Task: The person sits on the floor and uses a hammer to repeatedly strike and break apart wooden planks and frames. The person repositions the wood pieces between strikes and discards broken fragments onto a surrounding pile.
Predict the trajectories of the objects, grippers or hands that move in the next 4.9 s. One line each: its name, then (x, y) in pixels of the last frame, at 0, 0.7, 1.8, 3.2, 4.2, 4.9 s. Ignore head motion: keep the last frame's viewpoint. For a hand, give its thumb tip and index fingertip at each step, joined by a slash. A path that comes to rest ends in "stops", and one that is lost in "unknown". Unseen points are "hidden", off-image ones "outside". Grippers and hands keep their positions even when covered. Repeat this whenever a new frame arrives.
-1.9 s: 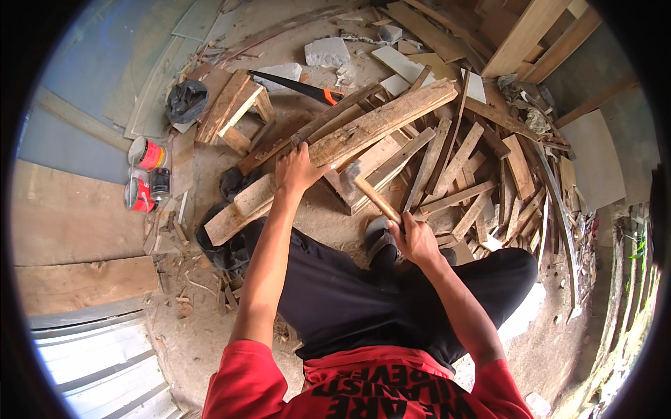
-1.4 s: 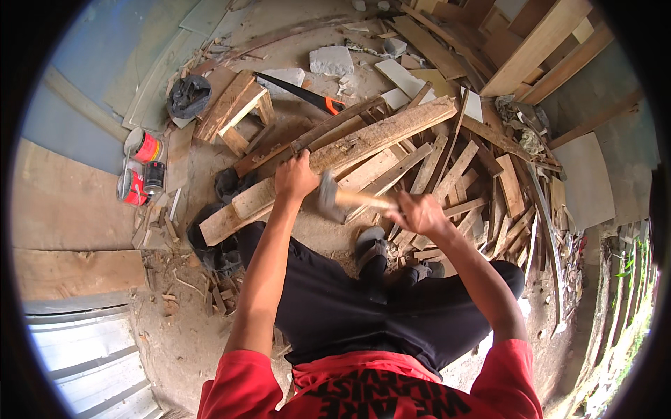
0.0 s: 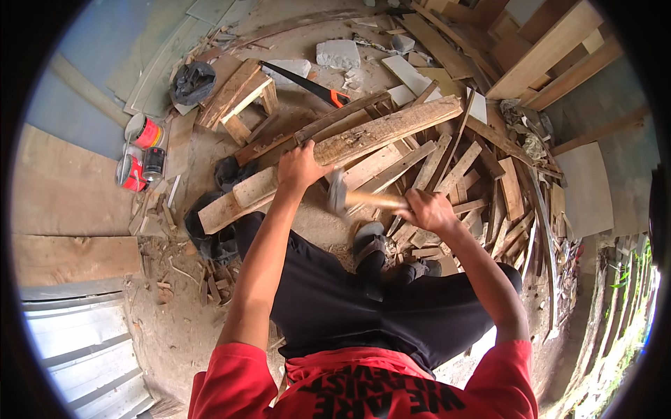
claw hammer with wooden handle: (368, 199) (369, 190) (419, 187) (428, 184) (467, 194) (428, 136)
long weathered double wooden plank: (338, 151) (341, 150) (352, 165) (352, 140) (333, 168) (328, 156)
left hand: (334, 167)/(310, 144) (339, 165)/(315, 144) (337, 191)/(329, 167) (338, 157)/(316, 132) (289, 176)/(280, 143) (272, 172)/(262, 143)
right hand: (397, 208)/(411, 195) (393, 194)/(410, 187) (424, 213)/(419, 238) (420, 215)/(422, 220) (486, 228)/(492, 212) (464, 153)/(453, 133)

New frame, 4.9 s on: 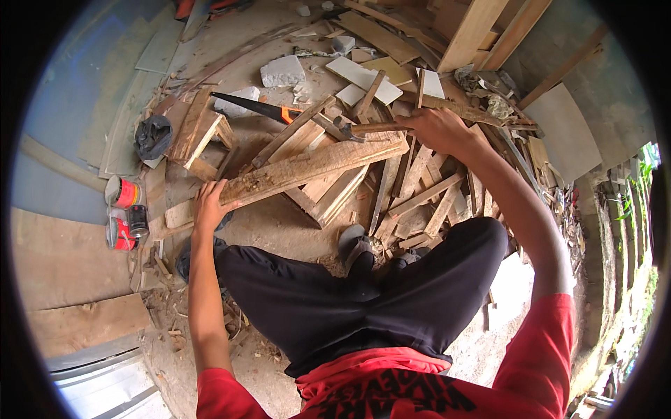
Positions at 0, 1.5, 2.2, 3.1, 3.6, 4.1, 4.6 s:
claw hammer with wooden handle: (374, 128) (400, 171) (360, 175) (341, 180) (341, 190) (329, 184) (335, 200)
long weathered double wooden plank: (288, 175) (285, 183) (198, 125) (213, 81) (214, 79) (225, 69) (236, 65)
left hand: (239, 204)/(224, 179) (224, 175)/(235, 176) (128, 91)/(140, 102) (165, 17)/(154, 39) (172, 8)/(156, 36) outside/(171, 3) outside
right hand: (415, 133)/(398, 118) (441, 191)/(427, 170) (397, 210)/(392, 184) (352, 207)/(363, 207) (354, 216)/(364, 211) (315, 189)/(330, 171) (320, 196)/(327, 175)

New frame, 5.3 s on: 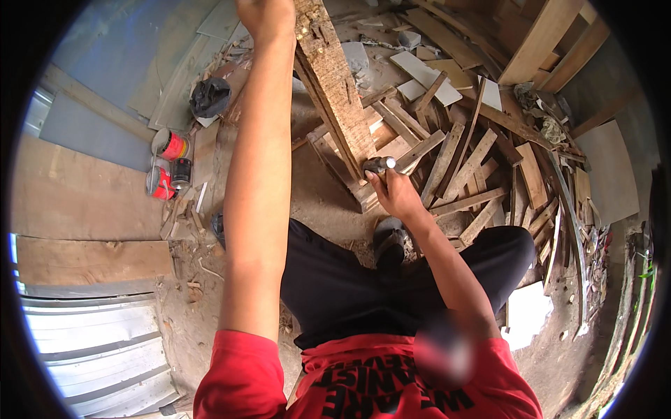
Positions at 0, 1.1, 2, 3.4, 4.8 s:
long weathered double wooden plank: (318, 47) (318, 53) (313, 58) (310, 54) (302, 66)

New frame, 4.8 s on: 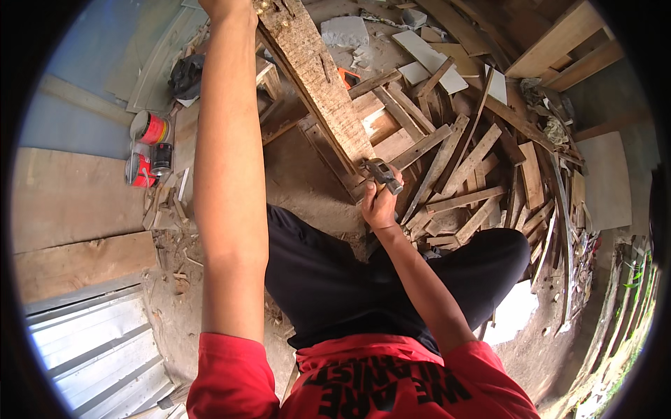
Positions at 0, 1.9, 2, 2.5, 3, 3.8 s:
long weathered double wooden plank: (296, 45) (283, 53) (284, 54) (287, 49) (283, 48) (305, 52)
right hand: (367, 182)/(377, 168) (371, 182)/(377, 176) (370, 181)/(375, 177) (379, 184)/(386, 172) (381, 191)/(392, 159) (373, 191)/(379, 180)

